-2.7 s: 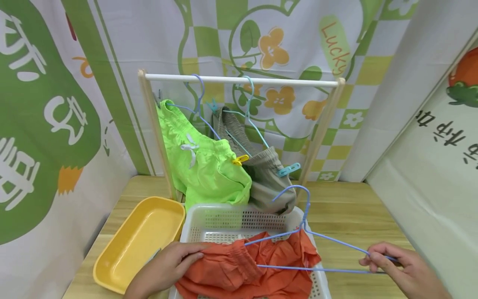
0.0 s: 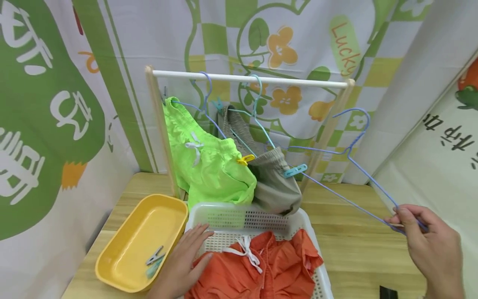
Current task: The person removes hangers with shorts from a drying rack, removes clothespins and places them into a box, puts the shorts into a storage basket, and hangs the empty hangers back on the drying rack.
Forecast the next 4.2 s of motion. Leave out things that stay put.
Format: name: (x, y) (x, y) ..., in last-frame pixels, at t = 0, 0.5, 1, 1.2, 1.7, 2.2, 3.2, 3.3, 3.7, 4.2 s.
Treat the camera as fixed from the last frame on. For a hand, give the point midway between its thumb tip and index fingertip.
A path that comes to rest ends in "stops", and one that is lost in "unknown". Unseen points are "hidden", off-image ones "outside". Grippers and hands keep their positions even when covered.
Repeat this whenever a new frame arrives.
blue wire hanger: (346, 164) (338, 127) (316, 129) (312, 133) (308, 130) stops
gray shorts: (267, 176) (267, 176) (267, 176) (267, 176) (267, 176) (267, 176) (267, 177) (269, 176) (273, 174) (278, 172)
light teal wire hanger: (252, 130) (252, 130) (252, 130) (252, 130) (252, 130) (252, 130) (254, 131) (255, 131) (261, 130) (274, 126)
teal clothespin: (220, 105) (220, 105) (220, 105) (220, 105) (220, 105) (220, 105) (220, 105) (220, 105) (223, 109) (227, 99)
teal clothespin: (295, 170) (295, 170) (295, 170) (295, 170) (295, 170) (295, 170) (298, 172) (300, 172) (311, 170) (328, 172)
left hand: (216, 242) (210, 234) (208, 235) (208, 235) stops
right hand: (397, 209) (382, 175) (361, 166) (357, 170) (357, 170) (317, 180) (297, 190) (299, 190) (310, 190) (326, 193)

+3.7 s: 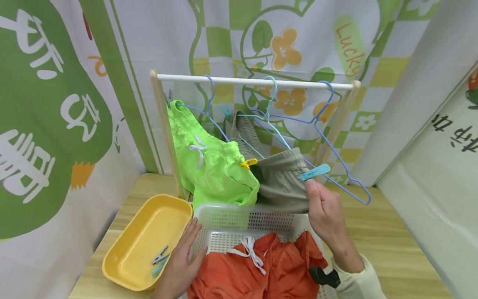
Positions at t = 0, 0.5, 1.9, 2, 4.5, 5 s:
gray shorts: (276, 175) (281, 174) (321, 208) (322, 209) hidden (251, 251)
light teal wire hanger: (264, 132) (277, 128) (342, 158) (344, 159) hidden (237, 231)
teal clothespin: (227, 111) (231, 101) (261, 115) (262, 115) hidden (141, 255)
teal clothespin: (314, 172) (332, 174) (404, 221) (406, 222) hidden (322, 232)
right hand: (313, 192) (330, 196) unknown

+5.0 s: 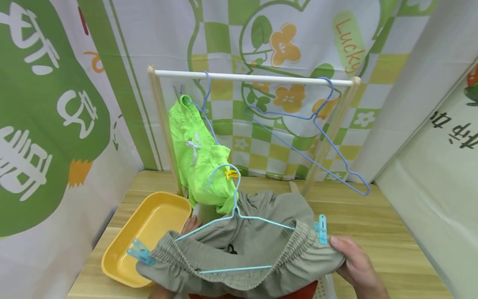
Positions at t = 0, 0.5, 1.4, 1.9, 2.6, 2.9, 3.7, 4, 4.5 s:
gray shorts: (250, 248) (261, 242) (266, 245) stops
light teal wire hanger: (236, 228) (257, 214) (264, 220) (266, 223) (266, 227) stops
teal clothespin: (140, 252) (175, 218) (183, 225) (186, 228) (188, 232) (188, 235) (168, 229) (155, 229) (154, 237)
teal clothespin: (321, 229) (337, 228) (341, 233) (343, 237) (342, 240) stops
right hand: (327, 241) (338, 240) (340, 245) (342, 252) (346, 258) (346, 258) (345, 257) (344, 257) (340, 254)

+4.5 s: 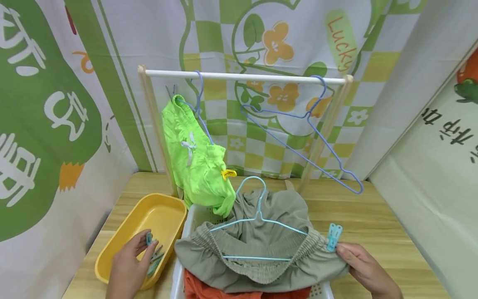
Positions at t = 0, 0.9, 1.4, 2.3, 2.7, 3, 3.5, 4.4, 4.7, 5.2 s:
gray shorts: (261, 247) (260, 246) (265, 246) (262, 243) (262, 242) (261, 241) (262, 240) (262, 244) (262, 243) (270, 243)
teal clothespin: (149, 239) (156, 245) (161, 248) stops
teal clothespin: (334, 237) (332, 237) (332, 236) (332, 233) (333, 233) (333, 232) (333, 233) (329, 227) (312, 231) (253, 237)
left hand: (160, 235) (175, 230) (233, 234) (341, 228) (339, 235) (341, 235) (341, 237) (336, 228) (319, 232) (258, 233)
right hand: (335, 252) (338, 255) (334, 252) (330, 248) (330, 247) (329, 246) (329, 245) stops

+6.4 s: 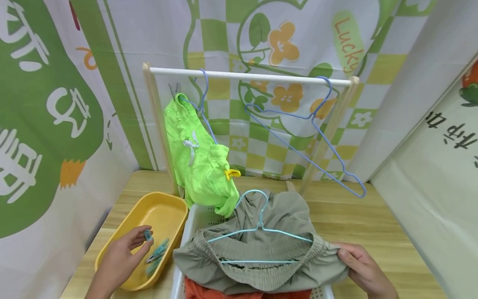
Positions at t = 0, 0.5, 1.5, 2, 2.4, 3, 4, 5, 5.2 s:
light teal wire hanger: (260, 236) (260, 236) (260, 236) (268, 236) (268, 228) (267, 228) (259, 235) (245, 228) (240, 220)
teal clothespin: (148, 237) (150, 241) (165, 232) stops
left hand: (158, 233) (160, 237) (174, 233) (196, 248) (194, 242) (197, 242) (219, 249) (203, 234) (197, 233)
right hand: (333, 246) (333, 247) (335, 246) (343, 243) (338, 241) (333, 242) (331, 241) (345, 234) (343, 235)

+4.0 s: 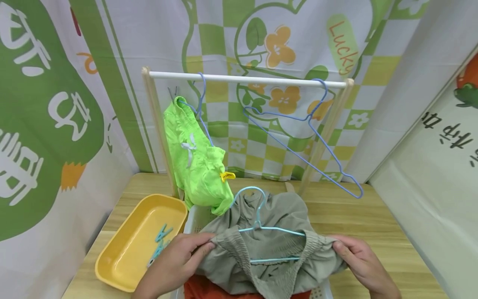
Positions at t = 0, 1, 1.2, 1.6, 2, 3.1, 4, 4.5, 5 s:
gray shorts: (267, 247) (264, 241) (264, 243) (262, 244) (261, 248) (255, 248) stops
light teal wire hanger: (258, 236) (244, 228) (239, 220) (241, 226) (249, 233) (259, 243) (276, 240) (298, 243) (312, 249)
left hand: (218, 249) (202, 234) (196, 233) (199, 236) (210, 246) (219, 252) (210, 252) (209, 253) (210, 257)
right hand: (330, 241) (343, 234) (341, 234) (328, 240) (321, 240) (322, 249) (341, 249) (365, 251) (384, 255)

